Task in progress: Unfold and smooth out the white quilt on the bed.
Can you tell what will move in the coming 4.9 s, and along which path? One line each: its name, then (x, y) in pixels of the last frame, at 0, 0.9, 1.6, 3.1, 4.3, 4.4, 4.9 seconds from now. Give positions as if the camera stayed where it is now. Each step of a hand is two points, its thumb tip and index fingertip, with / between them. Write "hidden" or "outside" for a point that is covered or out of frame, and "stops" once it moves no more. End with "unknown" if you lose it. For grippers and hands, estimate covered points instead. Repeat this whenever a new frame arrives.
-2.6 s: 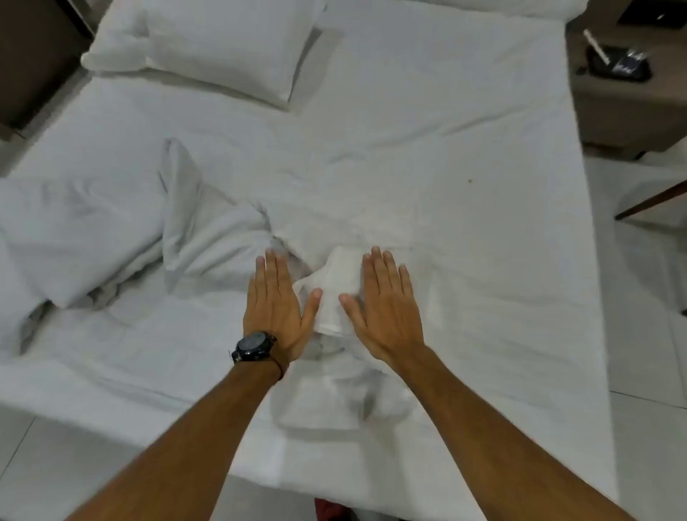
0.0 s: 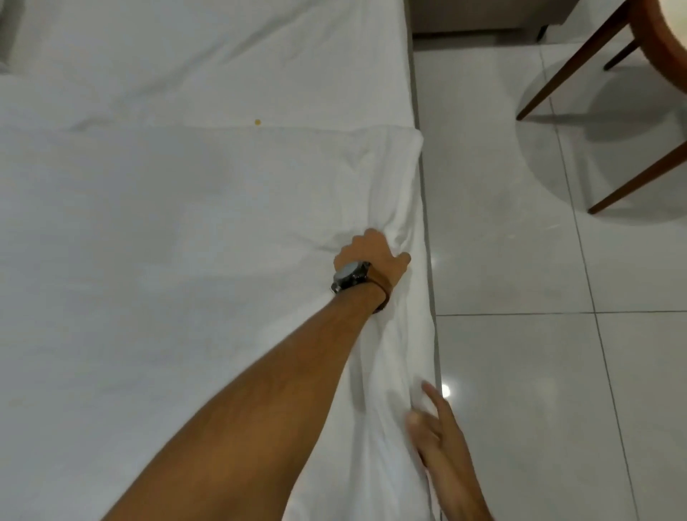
white quilt: (182, 301) (177, 300) (177, 300) (147, 277) (124, 297) (116, 302) (76, 300)
left hand: (407, 253)/(375, 245) (298, 289)/(288, 248) outside outside outside outside outside
right hand: (380, 408)/(411, 372) (283, 385)/(318, 350) (41, 334)/(77, 295) outside outside outside outside

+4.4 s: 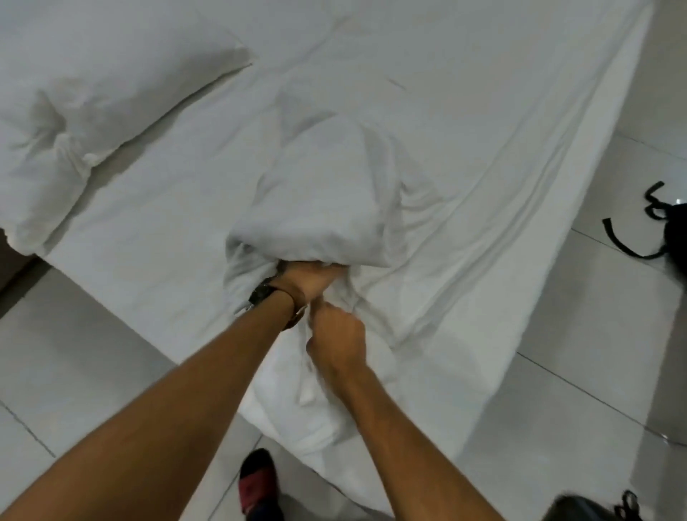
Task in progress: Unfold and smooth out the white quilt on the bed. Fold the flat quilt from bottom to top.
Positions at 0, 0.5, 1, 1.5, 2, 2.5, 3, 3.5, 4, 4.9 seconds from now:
white quilt: (392, 188) (363, 219) (348, 231) (364, 255) (366, 251) (380, 249) (362, 253) (341, 260) (348, 265) (353, 245)
left hand: (353, 255)/(326, 234) (273, 316)/(237, 234) (216, 289)/(197, 235) (261, 391)/(271, 319) (236, 329)/(220, 337) (205, 284)/(197, 274) (180, 275)/(165, 278) (139, 288)/(143, 310) (221, 164)/(221, 183) (210, 173)/(204, 175)
right hand: (318, 330)/(314, 302) (169, 482)/(163, 456) (294, 382)/(333, 387) (389, 448)/(446, 422) (413, 424)/(450, 412) (403, 379)/(445, 374) (416, 411)/(451, 429) (412, 446)/(424, 473) (497, 288)/(506, 316) (472, 310)/(484, 328)

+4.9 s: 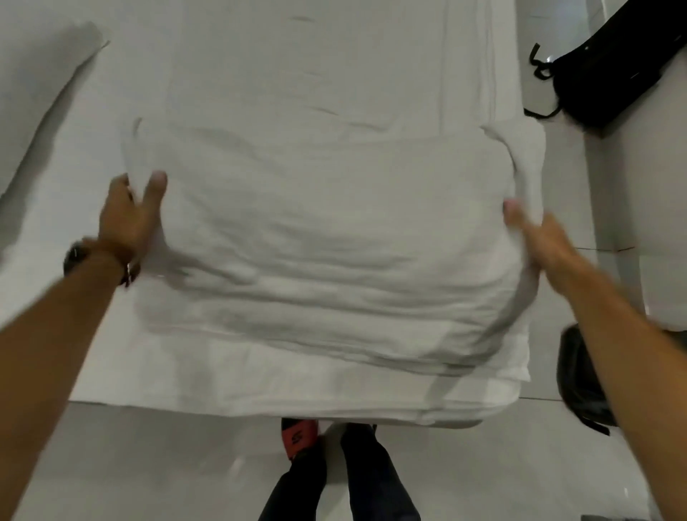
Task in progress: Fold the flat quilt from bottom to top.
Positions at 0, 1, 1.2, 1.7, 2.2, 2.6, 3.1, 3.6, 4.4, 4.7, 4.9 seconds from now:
white quilt: (338, 204) (342, 257) (352, 372) hidden (344, 230) (338, 116) (353, 130) (349, 135) (347, 142) (337, 142) (338, 143)
left hand: (157, 185)/(142, 193) (180, 443)/(175, 423) outside/(122, 482) unknown
right hand: (504, 208)/(507, 222) (469, 459)/(485, 431) outside outside unknown

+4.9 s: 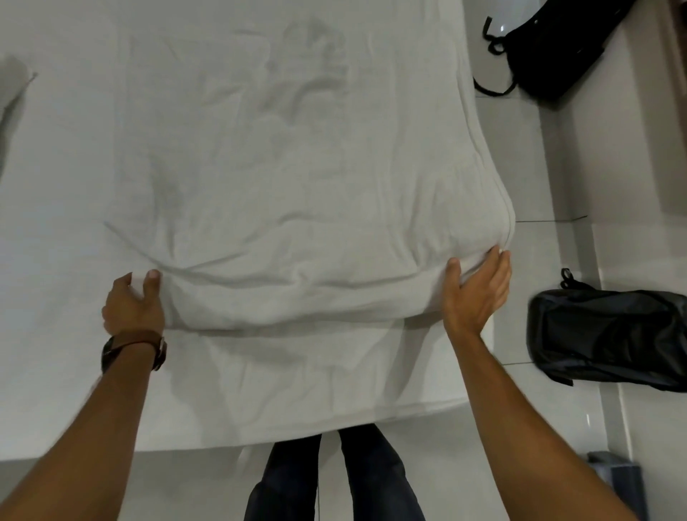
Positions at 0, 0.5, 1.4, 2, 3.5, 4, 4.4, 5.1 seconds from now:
white quilt: (301, 172) (313, 171) (324, 177) (316, 177) (309, 184) (301, 186) (302, 206) (324, 352)
left hand: (152, 273)/(130, 279) (155, 274)/(129, 280) (145, 280)/(147, 300) (149, 269)/(141, 288) (141, 315)/(140, 337) (227, 297)/(240, 297) (211, 337)/(207, 345) outside
right hand: (455, 263)/(496, 254) (449, 259)/(505, 249) (441, 254)/(492, 245) (443, 246)/(502, 246) (381, 318)/(399, 311) (422, 262)/(412, 279) (415, 316)/(419, 326) (463, 489)/(465, 481)

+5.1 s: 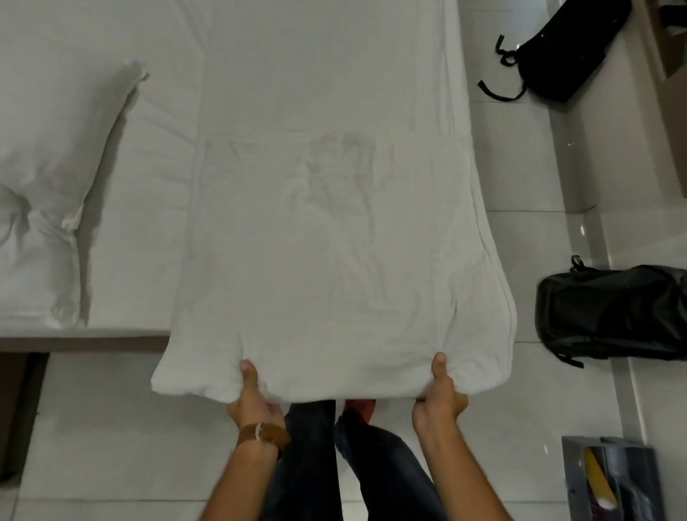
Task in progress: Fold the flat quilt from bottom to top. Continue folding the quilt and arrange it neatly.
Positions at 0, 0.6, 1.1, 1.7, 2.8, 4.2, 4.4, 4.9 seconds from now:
white quilt: (333, 242) (335, 219) (325, 122) (341, 53) (330, 109) (325, 198) (321, 201) (333, 224)
left hand: (251, 356)/(248, 360) (232, 274)/(235, 269) (217, 122)/(222, 132) outside (274, 172)/(275, 185) (218, 259)/(224, 275) (213, 264)/(221, 279) (217, 291)/(226, 304)
right hand: (433, 350)/(440, 358) (456, 285)/(459, 286) (451, 131)/(459, 145) outside (399, 169)/(394, 188) (443, 276)/(445, 290) (449, 281)/(451, 293) (469, 298)/(471, 310)

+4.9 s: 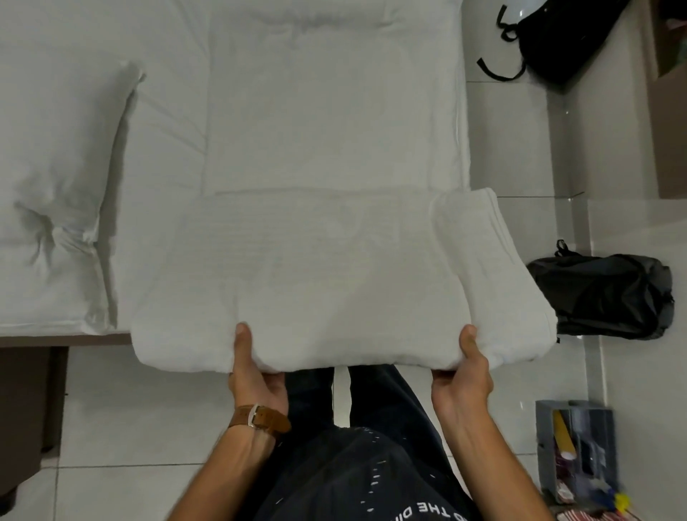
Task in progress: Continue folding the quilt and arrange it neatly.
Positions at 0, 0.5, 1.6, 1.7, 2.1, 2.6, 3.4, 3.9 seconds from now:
white quilt: (343, 252) (341, 209) (336, 122) (336, 122) (336, 122) (334, 127) (345, 225) (342, 184)
left hand: (249, 323)/(253, 325) (257, 206)/(259, 209) (321, 125)/(306, 109) (323, 146)/(309, 128) (303, 205)/(288, 202) (281, 169)/(283, 182) (277, 279)/(272, 287) (253, 186)/(252, 185)
right hand: (460, 323)/(462, 329) (453, 227)/(454, 229) (361, 119)/(374, 103) (357, 151)/(369, 134) (369, 213)/(384, 200) (392, 170)/(402, 186) (416, 277)/(425, 287) (447, 184)/(453, 182)

